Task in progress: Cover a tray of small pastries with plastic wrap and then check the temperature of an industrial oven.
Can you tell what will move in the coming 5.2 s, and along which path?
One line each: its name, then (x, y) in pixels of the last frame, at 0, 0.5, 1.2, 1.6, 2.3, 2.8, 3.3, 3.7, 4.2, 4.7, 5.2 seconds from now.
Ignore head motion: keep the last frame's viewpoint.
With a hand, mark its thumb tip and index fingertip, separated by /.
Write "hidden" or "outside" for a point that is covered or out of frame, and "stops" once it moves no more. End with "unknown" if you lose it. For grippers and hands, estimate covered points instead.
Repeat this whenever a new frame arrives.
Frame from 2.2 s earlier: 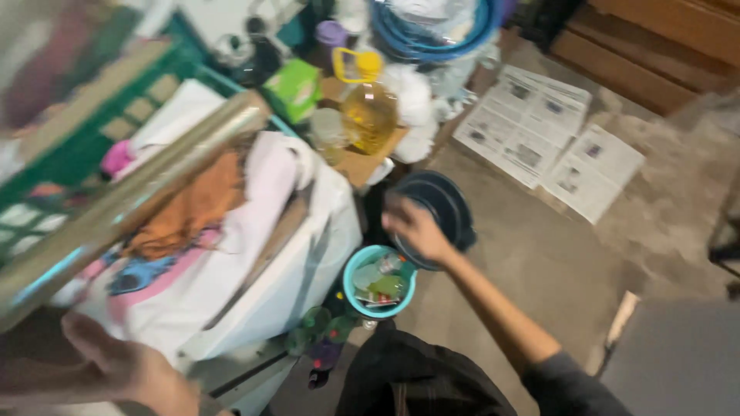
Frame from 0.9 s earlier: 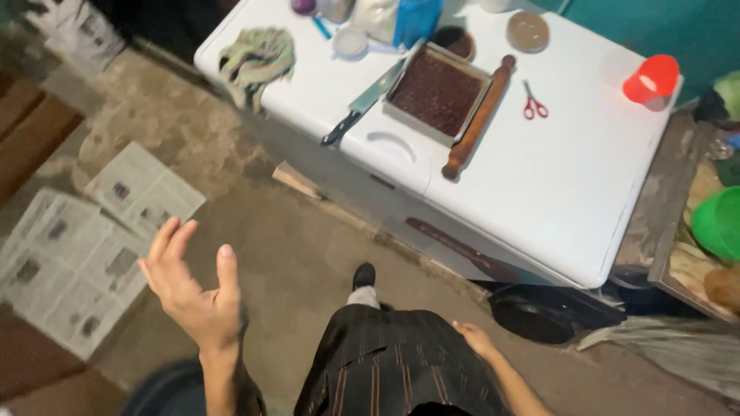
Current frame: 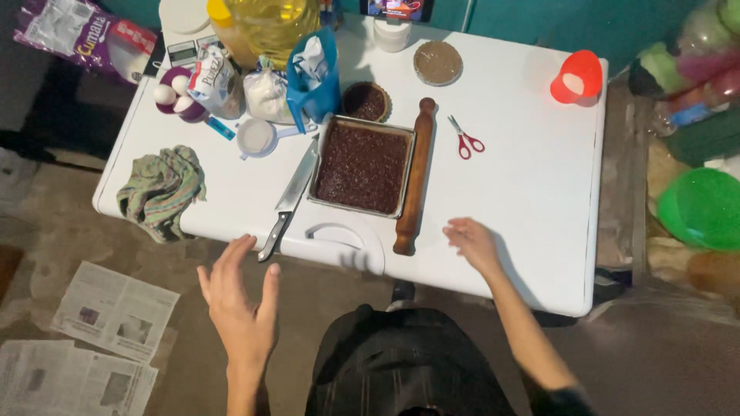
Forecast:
red-handled scissors: (466, 140) (448, 123) (555, 138) (635, 159) (656, 140) (671, 137) (671, 137) (671, 137) (671, 137) hidden hidden
wooden rolling pin: (415, 176) (415, 176) (415, 176) (415, 176) (415, 176) (415, 176) (415, 176) (415, 176) (415, 176) (442, 164) (460, 154)
left hand: (273, 266)/(250, 240) (320, 221)/(303, 196) (445, 156)/(441, 132) (507, 160)/(499, 138) (515, 161)/(513, 134) (515, 167)/(517, 142) (507, 178)/(508, 154) (497, 192)/(497, 167) (424, 212)/(426, 186) (312, 230)/(311, 205) (297, 233)/(297, 208)
right hand: (446, 232)/(449, 226) (438, 144)/(459, 129) (539, 148)/(541, 150) (635, 159)/(629, 158) (645, 148)/(684, 143) (624, 124)/(642, 125) (584, 87)/(580, 89) (568, 109)/(566, 114) (490, 174)/(490, 171) (419, 219)/(447, 192) (455, 215)/(452, 203)

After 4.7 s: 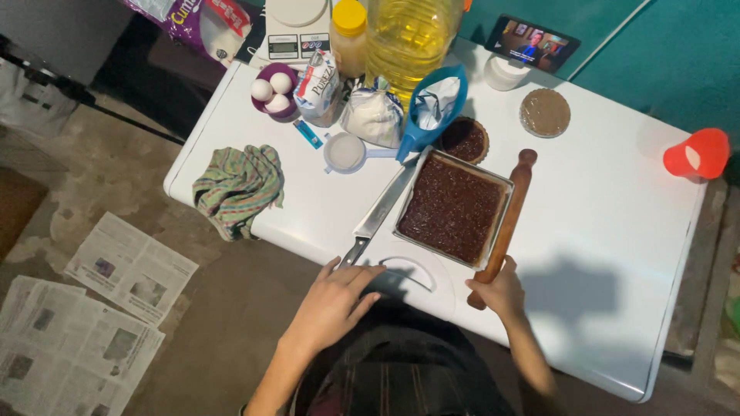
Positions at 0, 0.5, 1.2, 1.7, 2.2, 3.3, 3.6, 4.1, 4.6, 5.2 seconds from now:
wooden rolling pin: (504, 229) (531, 231) (263, 223) (223, 230) (203, 213) (233, 209) (240, 205) (275, 191) (303, 189) (291, 204)
small pale blue strainer: (347, 153) (347, 153) (347, 153) (343, 160) (307, 142) (235, 114) stops
small turquoise lighter: (308, 134) (308, 134) (308, 134) (308, 134) hidden (286, 136) (292, 133) (303, 132) stops
left hand: (377, 297)/(382, 268) (362, 298)/(367, 269) (284, 250)/(261, 224) (233, 259)/(207, 238) (214, 241)/(184, 222) (222, 231)/(208, 215) (230, 227)/(216, 210) (260, 209)/(247, 192) (296, 203)/(283, 185) (322, 223)/(298, 193)
right hand: (467, 282)/(502, 259) (510, 295)/(508, 279) (339, 248)/(340, 212) (367, 159)/(367, 148) (318, 161)/(323, 148) (288, 157)/(288, 133) (284, 150)/(296, 126) (339, 164)/(349, 145) (373, 263)/(370, 254) (442, 302)/(438, 292)

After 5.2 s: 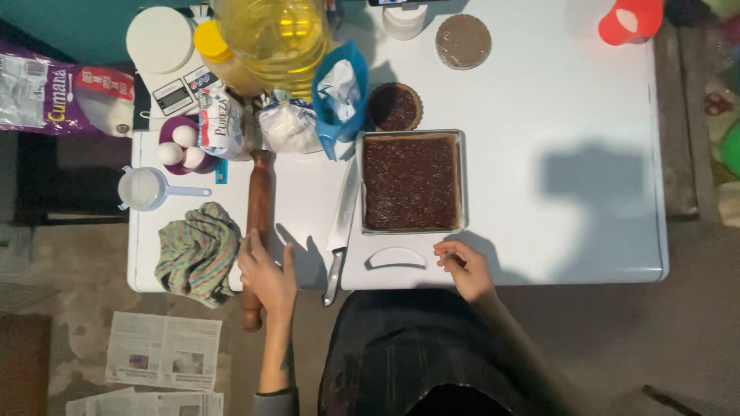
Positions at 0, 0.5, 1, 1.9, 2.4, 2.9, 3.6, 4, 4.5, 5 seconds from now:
wooden rolling pin: (258, 237) (274, 218) stops
square metal pan with dark brown tart: (412, 183) (416, 180) (416, 180) (559, 86) (581, 9) (567, 2) outside outside hidden hidden
left hand: (293, 245)/(253, 231) (360, 208)/(353, 194) (360, 197)/(365, 185) (503, 104)/(505, 88) (518, 33)/(521, 26) (524, 19)/(519, 1) (445, 200)/(419, 183) (378, 301)/(355, 288) outside/(255, 408) outside
right hand: (444, 257)/(436, 250) (465, 206)/(467, 194) (477, 189)/(467, 186) (631, 99)/(608, 93) (656, 10)/outside (640, 7)/outside (534, 143)/(528, 136) (444, 198)/(434, 177) (291, 349)/(279, 338) (131, 400)/(127, 394)

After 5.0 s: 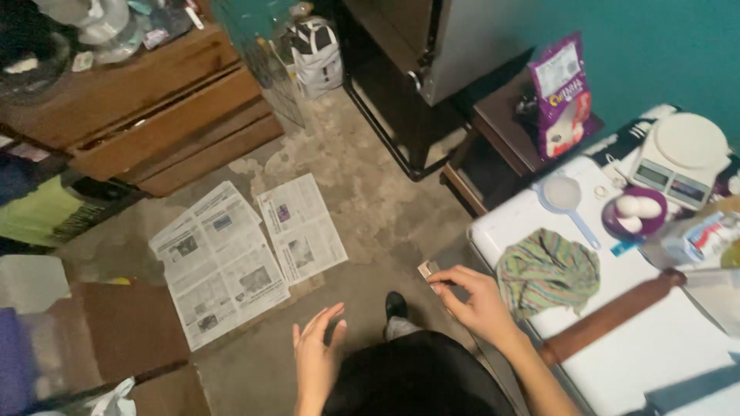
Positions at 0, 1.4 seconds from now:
left hand: (343, 327)/(340, 310) (200, 120)/(202, 108)
right hand: (437, 290)/(432, 281) (382, 131)/(383, 130)

